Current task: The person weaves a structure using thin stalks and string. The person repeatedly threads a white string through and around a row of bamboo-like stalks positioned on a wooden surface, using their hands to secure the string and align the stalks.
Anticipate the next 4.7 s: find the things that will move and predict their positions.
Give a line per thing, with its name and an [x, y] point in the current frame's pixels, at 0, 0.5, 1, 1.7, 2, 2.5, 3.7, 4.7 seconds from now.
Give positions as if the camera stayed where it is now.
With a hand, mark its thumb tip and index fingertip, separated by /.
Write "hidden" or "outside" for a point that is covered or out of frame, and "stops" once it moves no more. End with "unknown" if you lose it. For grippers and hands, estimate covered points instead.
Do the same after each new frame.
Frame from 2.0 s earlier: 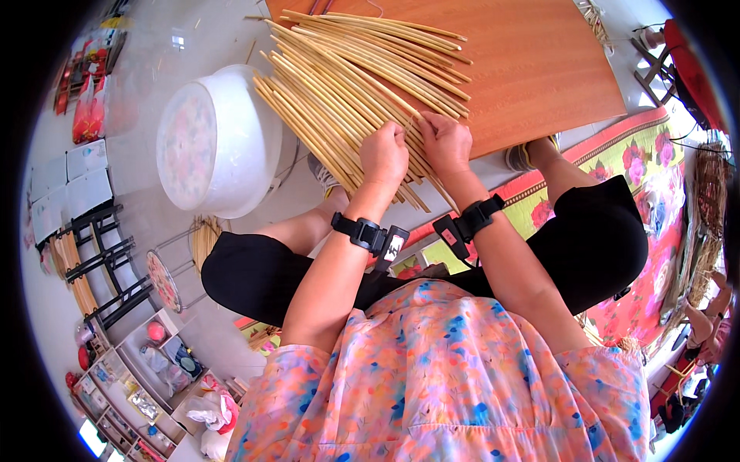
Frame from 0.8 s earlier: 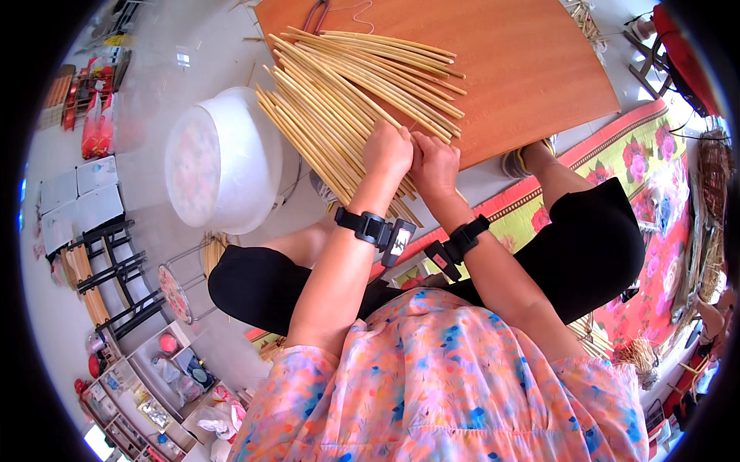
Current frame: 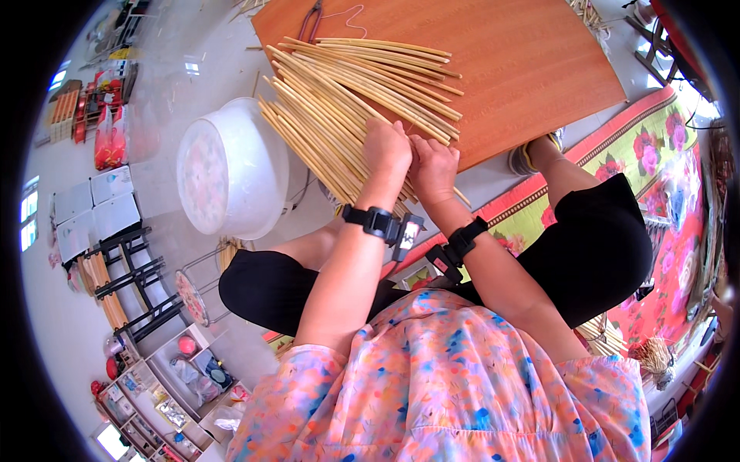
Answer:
panel of stitched stalks: [331, 143] [332, 137] [330, 140] [355, 156] [347, 154] [342, 153] [340, 153] [338, 148]
needle with white string: [415, 129] [418, 127] [416, 77] [333, 115] [364, 133] [408, 137] [411, 137] [412, 128]
thin yellow stalk: [370, 111] [362, 105] [352, 111] hidden hidden hidden hidden hidden
thin yellow stalk: hidden hidden hidden hidden [395, 111] [389, 109] [389, 109] [379, 111]
left hand: [399, 123]/[383, 128] [414, 131]/[408, 132] [426, 64]/[427, 74] [326, 102]/[335, 108] [357, 133]/[364, 131] [404, 153]/[406, 139] [406, 148]/[410, 142] [404, 124]/[403, 137]
right hand: [412, 147]/[411, 137] [415, 150]/[412, 142] [412, 151]/[410, 144] [419, 136]/[426, 130] [424, 135]/[431, 133] [424, 130]/[430, 127] [422, 129]/[427, 126] [415, 133]/[420, 128]

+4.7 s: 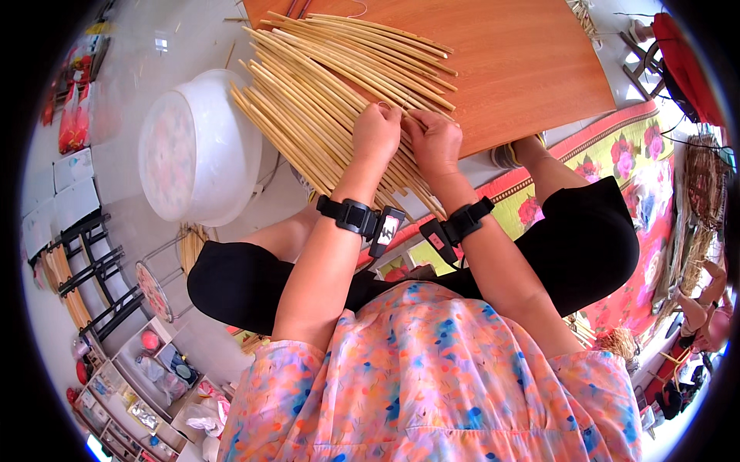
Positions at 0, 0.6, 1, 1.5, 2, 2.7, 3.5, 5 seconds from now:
panel of stitched stalks: [324, 127] [322, 128] [321, 126] [313, 126] [336, 137] [321, 131] [317, 131] [318, 117]
needle with white string: [402, 112] [401, 111] [408, 102] [398, 44] [328, 104] [396, 120] [398, 119] [399, 103]
thin yellow stalk: [372, 91] [364, 85] [359, 85] hidden hidden hidden hidden hidden
left hand: [396, 108]/[391, 121] [391, 100]/[371, 100] [405, 101]/[399, 99] [388, 13]/[394, 22] [314, 81]/[322, 87] [390, 129]/[391, 123] [394, 129]/[392, 126] [390, 94]/[374, 112]

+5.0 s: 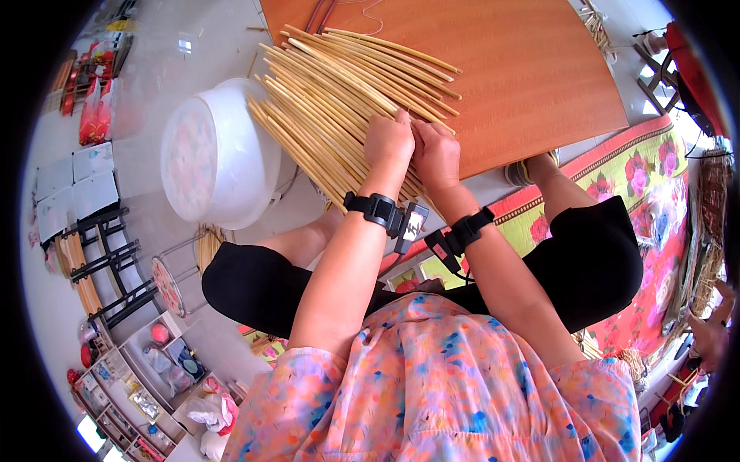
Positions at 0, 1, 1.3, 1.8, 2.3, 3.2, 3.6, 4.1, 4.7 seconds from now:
panel of stitched stalks: [333, 132] [332, 131] [328, 133] [352, 152] [335, 145] [335, 146] [334, 147] [331, 142] [332, 136]
needle with white string: [412, 119] [415, 112] [411, 74] [360, 102] [390, 132] [408, 135] [408, 135] [412, 123] [409, 117]
thin yellow stalk: hidden hidden hidden hidden [394, 104] [388, 105] [388, 106] [382, 105] [374, 105]
left hand: [403, 110]/[388, 127] [417, 102]/[412, 103] [411, 49]/[413, 60] [349, 75]/[352, 83] [388, 138]/[391, 135] [403, 146]/[404, 139] [402, 143]/[402, 140] [405, 127]/[403, 129] [401, 119]/[388, 133]
right hand: [413, 129]/[414, 124] [415, 141]/[412, 133] [411, 137]/[411, 131] [425, 138]/[426, 135] [427, 128]/[432, 125] [421, 127]/[427, 126] [419, 129]/[423, 125] [416, 131]/[418, 127] [413, 132]/[419, 121]

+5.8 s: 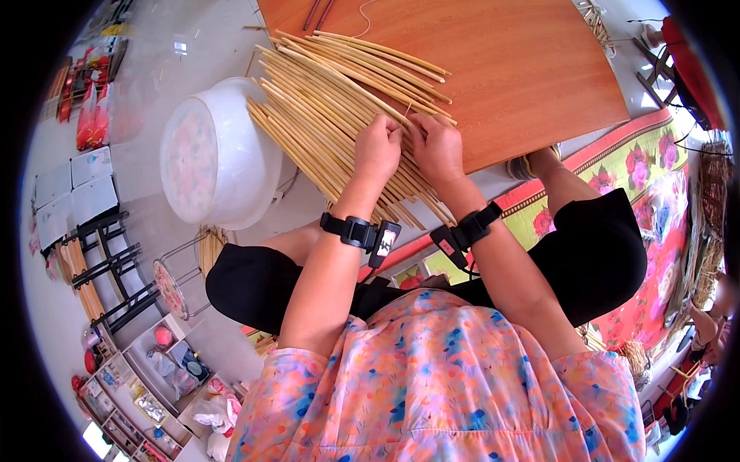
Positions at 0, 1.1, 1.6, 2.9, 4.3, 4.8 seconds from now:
needle with white string: [406, 113] [403, 113] [401, 114] [408, 58] [399, 125] [406, 129]
left hand: [397, 128]/[394, 130] [396, 111]/[378, 128] [393, 111]/[376, 116] [407, 25]/[413, 35] [395, 133]/[398, 133] [398, 137]/[398, 131]

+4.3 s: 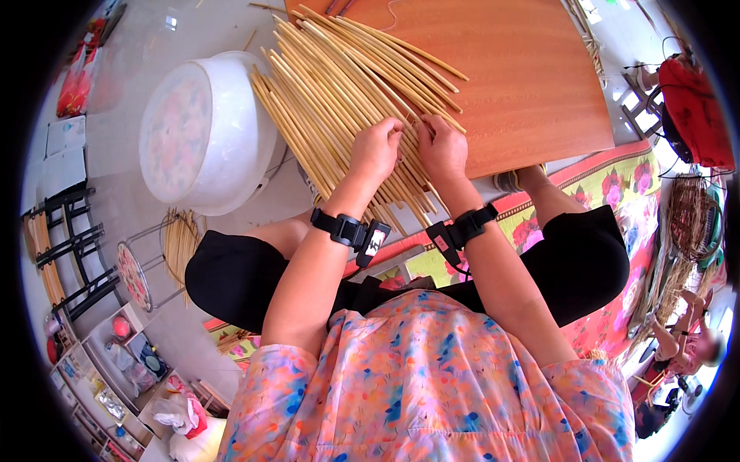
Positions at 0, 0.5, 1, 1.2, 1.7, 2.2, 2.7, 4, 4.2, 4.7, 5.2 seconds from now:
needle with white string: [407, 124] [412, 129] [412, 130] [412, 131] [413, 131] [411, 126] [415, 116] [409, 120] [415, 115] [418, 117] [424, 106]
thin yellow stalk: [395, 97] [394, 95] [394, 96] [394, 97] [395, 97] [394, 95] [390, 92] [388, 92] [388, 92] [380, 87] [378, 82]
left hand: [402, 131]/[403, 131] [404, 135]/[403, 130] [403, 135]/[402, 130] [405, 136]/[403, 130] [405, 137]/[406, 135] [406, 130]/[403, 129] [408, 115]/[399, 119] [399, 112]/[396, 127] [413, 103]/[395, 123] [405, 103]/[383, 101] [426, 100]/[417, 101]
right hand: [420, 124]/[425, 121] [420, 124]/[423, 121] [420, 124]/[423, 120] [420, 124]/[423, 120] [420, 123]/[423, 119] [421, 124]/[424, 119] [420, 126]/[421, 118] [419, 125]/[430, 108] [418, 126]/[432, 106] [411, 127]/[426, 121] [418, 124]/[419, 122]

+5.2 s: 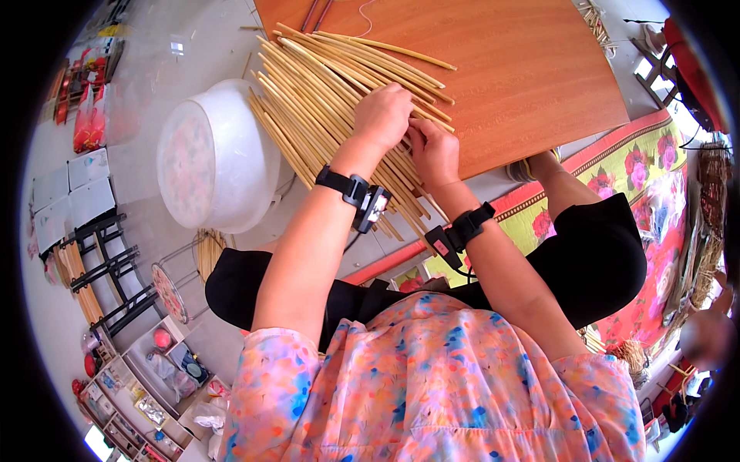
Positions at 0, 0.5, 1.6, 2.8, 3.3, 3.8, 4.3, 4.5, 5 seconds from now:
needle with white string: [412, 109] [398, 54] [390, 128] [399, 128] [399, 128] [399, 125] [401, 114] [402, 108] [408, 96]
left hand: [412, 102]/[404, 104] [388, 22]/[394, 35] [385, 134]/[390, 126] [393, 142]/[395, 132] [394, 142]/[394, 133] [394, 135]/[394, 131] [393, 120]/[392, 126] [395, 115]/[393, 125] [404, 98]/[385, 112]
right hand: [409, 128]/[410, 126] [411, 133]/[411, 129] [406, 124]/[416, 123] [409, 120]/[414, 116] [410, 120]/[413, 116] [408, 120]/[412, 116] [404, 127]/[405, 121] [405, 124]/[406, 118] [411, 116]/[411, 110]

